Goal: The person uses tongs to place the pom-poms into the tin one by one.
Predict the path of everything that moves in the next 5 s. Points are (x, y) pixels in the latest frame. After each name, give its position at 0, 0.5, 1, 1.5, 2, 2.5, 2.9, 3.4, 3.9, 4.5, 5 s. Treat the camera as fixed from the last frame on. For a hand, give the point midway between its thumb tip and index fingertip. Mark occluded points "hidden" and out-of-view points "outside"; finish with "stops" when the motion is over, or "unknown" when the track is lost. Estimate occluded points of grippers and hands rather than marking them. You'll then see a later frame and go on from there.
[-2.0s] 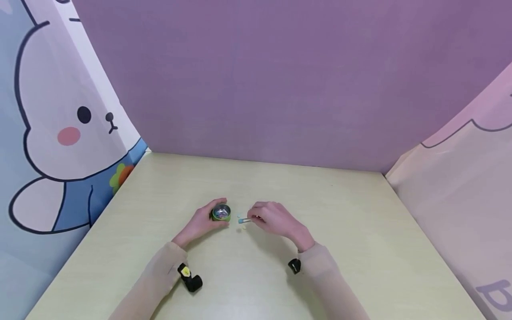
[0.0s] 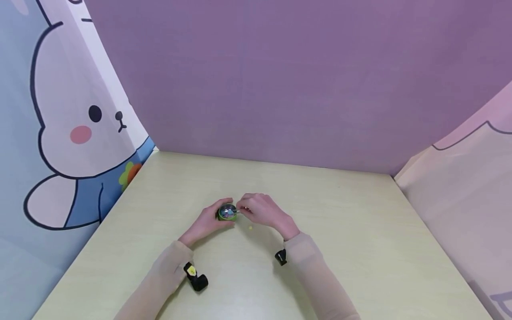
small metal tongs: (239, 211) (239, 210) (246, 211) (255, 220) (257, 226) (257, 226) (258, 226) (259, 226) (256, 222) (249, 216) (242, 212)
yellow pom-pom: (250, 228) (250, 228) (250, 228) (250, 228) (250, 228) (250, 228) (251, 228) (252, 227) (249, 224) (242, 218) (234, 214)
right hand: (238, 211) (238, 210) (246, 211) (256, 221) (258, 225) (259, 226) (259, 227) (259, 226) (256, 222) (251, 217) (244, 213)

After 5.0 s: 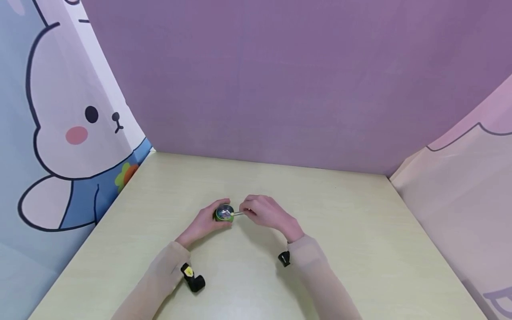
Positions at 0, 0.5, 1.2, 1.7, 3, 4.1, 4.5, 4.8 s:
small metal tongs: (239, 212) (237, 212) (237, 212) (238, 212) (266, 211) stops
right hand: (241, 214) (237, 213) (236, 213) (237, 212) (267, 210) (269, 212) stops

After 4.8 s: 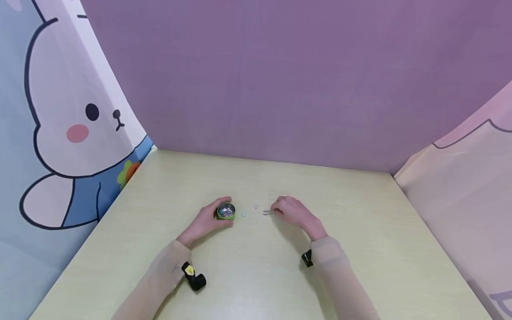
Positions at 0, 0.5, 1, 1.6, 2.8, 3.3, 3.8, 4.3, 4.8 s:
small metal tongs: (271, 212) (270, 212) (267, 211) (247, 205) (245, 204) (258, 202) (263, 204) stops
whitish pom-pom: (265, 212) (264, 213) (260, 212) (239, 206) hidden hidden hidden hidden hidden
right hand: (272, 213) (270, 213) (267, 211) (247, 204) (246, 203) (258, 201) (263, 203) stops

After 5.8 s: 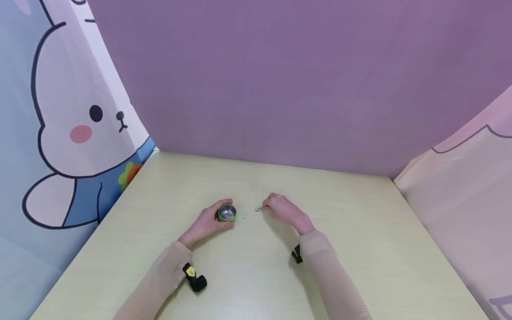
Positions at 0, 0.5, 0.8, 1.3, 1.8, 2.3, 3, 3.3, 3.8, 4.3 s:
small metal tongs: (263, 208) (261, 209) (258, 208) (248, 206) (238, 209) (238, 210) (245, 206) (249, 208) (249, 214) (251, 217)
pale pink pom-pom: (257, 209) (255, 210) (251, 209) (242, 208) (230, 212) (228, 214) hidden hidden hidden hidden
right hand: (263, 209) (262, 210) (259, 208) (248, 207) (238, 209) (238, 210) (245, 206) (250, 207) (249, 214) (251, 217)

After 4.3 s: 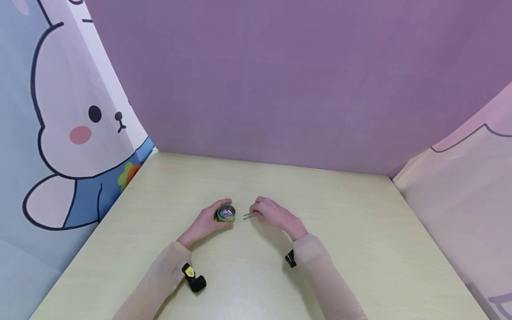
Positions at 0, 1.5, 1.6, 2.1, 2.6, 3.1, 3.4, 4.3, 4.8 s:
small metal tongs: (251, 215) (251, 211) (251, 209) (248, 205) (240, 208) (238, 210) (238, 210) (238, 210) (244, 210)
light blue pom-pom: (245, 217) (244, 213) (244, 211) (240, 206) (232, 208) (229, 212) (229, 213) hidden hidden
right hand: (251, 215) (251, 211) (251, 210) (248, 205) (241, 207) (238, 209) (238, 209) (238, 210) (245, 210)

